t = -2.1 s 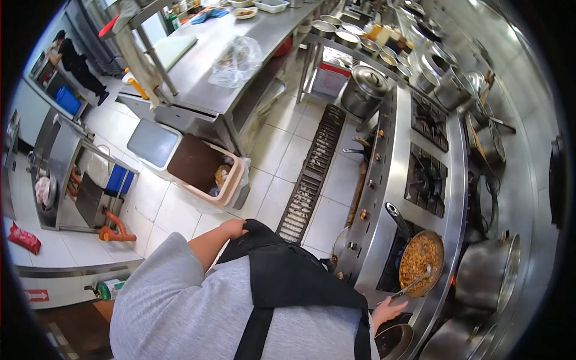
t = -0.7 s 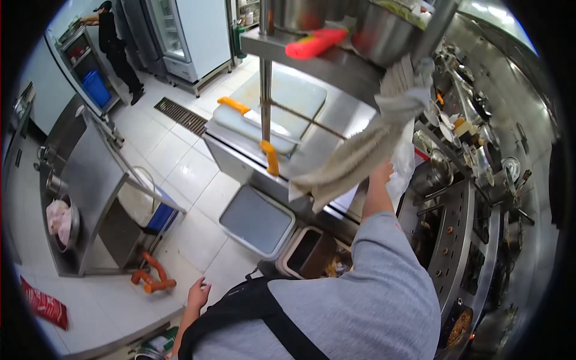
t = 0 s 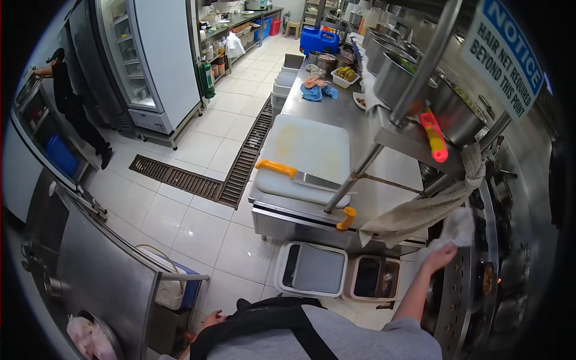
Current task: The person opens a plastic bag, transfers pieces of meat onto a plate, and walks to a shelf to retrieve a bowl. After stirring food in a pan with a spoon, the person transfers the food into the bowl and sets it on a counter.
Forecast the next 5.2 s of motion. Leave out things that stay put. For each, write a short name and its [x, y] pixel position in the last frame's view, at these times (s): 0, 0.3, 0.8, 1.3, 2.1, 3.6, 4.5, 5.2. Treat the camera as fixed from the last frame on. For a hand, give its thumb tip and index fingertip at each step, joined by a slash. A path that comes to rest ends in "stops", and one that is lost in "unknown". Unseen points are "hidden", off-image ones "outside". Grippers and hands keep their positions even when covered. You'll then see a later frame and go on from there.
large translucent plastic bag: [455, 230] [472, 240] [191, 117] [181, 85] [217, 38] [274, 14] [291, 8] [303, 6]
small clear plastic bag: hidden hidden hidden hidden [225, 48] hidden hidden [306, 6]
grey-brown raw meat pieces: hidden [490, 242] [192, 140] [184, 97] [226, 51] hidden hidden hidden
left hand: [225, 313]/[221, 308] [200, 259]/[198, 250] [171, 124]/[189, 121] [169, 91]/[177, 89] [210, 35]/[210, 34] [275, 13]/[276, 13] [291, 6]/[291, 6] [301, 4]/[301, 4]
right hand: [452, 241]/[452, 239] [455, 272]/[464, 264] [195, 149]/[190, 128] [179, 93]/[185, 83] [228, 44]/[227, 45] [277, 12]/[278, 10] [294, 7]/[293, 8] [306, 7]/[307, 6]

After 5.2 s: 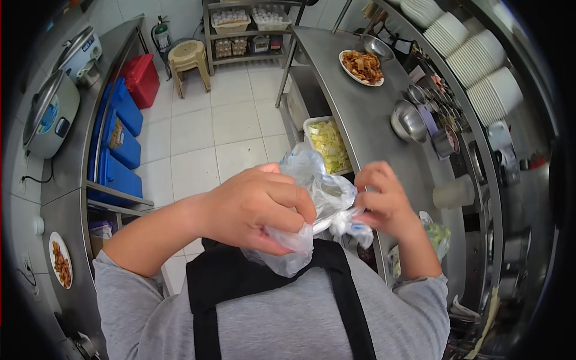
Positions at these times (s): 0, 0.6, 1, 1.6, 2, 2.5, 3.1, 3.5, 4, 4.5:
large translucent plastic bag: [301, 207] [259, 26] [302, 11] [338, 9] [342, 5] [351, 25] [344, 27] [342, 26] [313, 30] [314, 30]
small clear plastic bag: [351, 225] [307, 36] [329, 24] [357, 24] [364, 28] [375, 36] [371, 36] [372, 38] [399, 60] hidden
grey-brown raw meat pieces: hidden [300, 40] [323, 28] [359, 19] [370, 24] [381, 29] [377, 31] [381, 31] [404, 53] hidden
left hand: [286, 251]/[277, 232] [261, 33]/[258, 24] [299, 18]/[298, 9] [341, 11]/[345, 6] [347, 10]/[349, 8] [358, 27]/[367, 25] [348, 29]/[359, 28] [344, 31]/[356, 26] [316, 37]/[324, 34] [317, 36]/[322, 35]
right hand: [346, 220]/[355, 203] [336, 49]/[348, 48] [335, 31]/[349, 25] [364, 25]/[353, 26] [370, 27]/[366, 30] [378, 35]/[374, 34] [372, 33]/[374, 34] [376, 34]/[379, 36] [408, 56]/[409, 57] [428, 96]/[431, 99]

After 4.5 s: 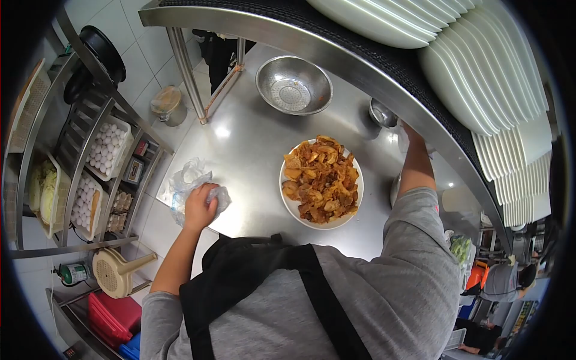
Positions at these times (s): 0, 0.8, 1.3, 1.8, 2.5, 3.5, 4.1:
large translucent plastic bag: [196, 189] [194, 191] [194, 190] [231, 190] [244, 192] stops
small clear plastic bag: hidden hidden hidden [378, 134] [254, 212] [257, 202] [259, 198]
grey-brown raw meat pieces: hidden hidden [379, 120] [377, 121] [375, 122] [377, 112] [371, 102]
left hand: [214, 196]/[216, 185] [214, 197]/[214, 187] [214, 197]/[214, 187] [241, 188]/[244, 174] [240, 189]/[236, 177] [243, 191]/[241, 179] [245, 194]/[242, 179]
right hand: [403, 109]/[405, 107] [411, 100]/[415, 98] [419, 99]/[424, 97] [387, 144]/[386, 138] [367, 122]/[387, 133] [393, 104]/[399, 97] [376, 86]/[378, 78]

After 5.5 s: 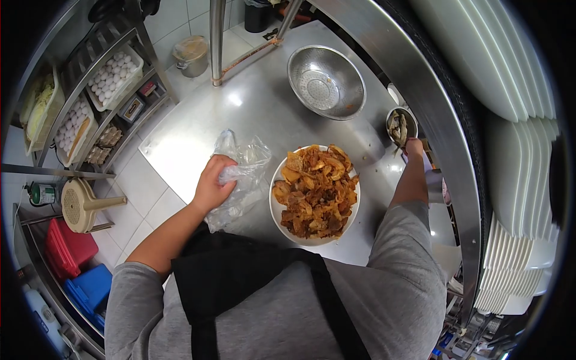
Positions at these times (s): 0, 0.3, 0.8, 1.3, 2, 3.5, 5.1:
large translucent plastic bag: [236, 178] [238, 177] [234, 188] outside outside outside hidden
small clear plastic bag: [247, 189] [246, 189] [228, 216] hidden hidden hidden hidden
grey-brown raw meat pieces: [398, 128] [387, 120] [392, 125] [392, 125] hidden hidden hidden
small steel bowl: [401, 125] [389, 119] [393, 123] [393, 123] hidden hidden hidden
grey swing lid of trash bin: hidden hidden hidden hidden hidden outside [414, 352]
left hand: [232, 178]/[233, 163] [233, 179]/[235, 165] [236, 182]/[236, 158] outside outside outside [404, 349]/[406, 345]
right hand: [408, 133]/[407, 134] [400, 132]/[401, 128] [300, 272]/[314, 265] outside outside outside outside

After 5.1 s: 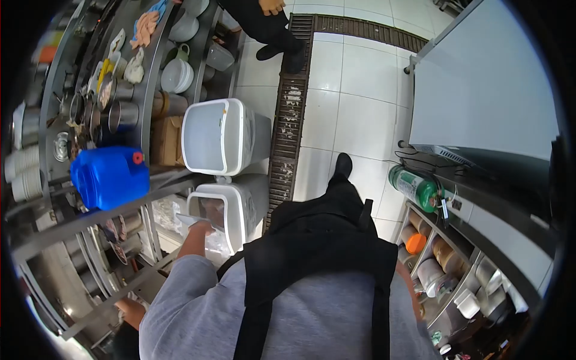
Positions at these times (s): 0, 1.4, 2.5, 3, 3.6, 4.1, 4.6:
white serving bowl: hidden [189, 8] hidden hidden hidden outside outside
left hand: [216, 229]/[208, 227] [184, 15]/[177, 18] outside unknown
right hand: [378, 256]/[378, 252] [326, 89]/[338, 101] outside outside outside outside outside

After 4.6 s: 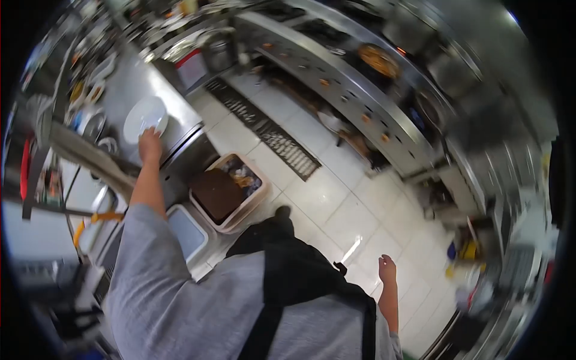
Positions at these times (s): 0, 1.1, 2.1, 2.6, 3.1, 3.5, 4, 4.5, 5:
white serving bowl: [146, 120] [275, 15] hidden hidden hidden hidden hidden hidden hidden
long metal spoon: hidden [392, 64] [391, 73] [388, 74] [388, 76] [388, 72] [388, 62] [391, 55] [398, 78]
left hand: [157, 132]/[154, 127] [344, 53]/[342, 41] [350, 54]/[346, 53] stops
right hand: [379, 258]/[381, 255] [396, 86]/[401, 78] [407, 83]/[405, 75] [396, 84]/[397, 77] [398, 91]/[400, 84] [396, 88]/[398, 79] [396, 78]/[399, 71] [407, 67]/[403, 58] [400, 90]/[403, 87]

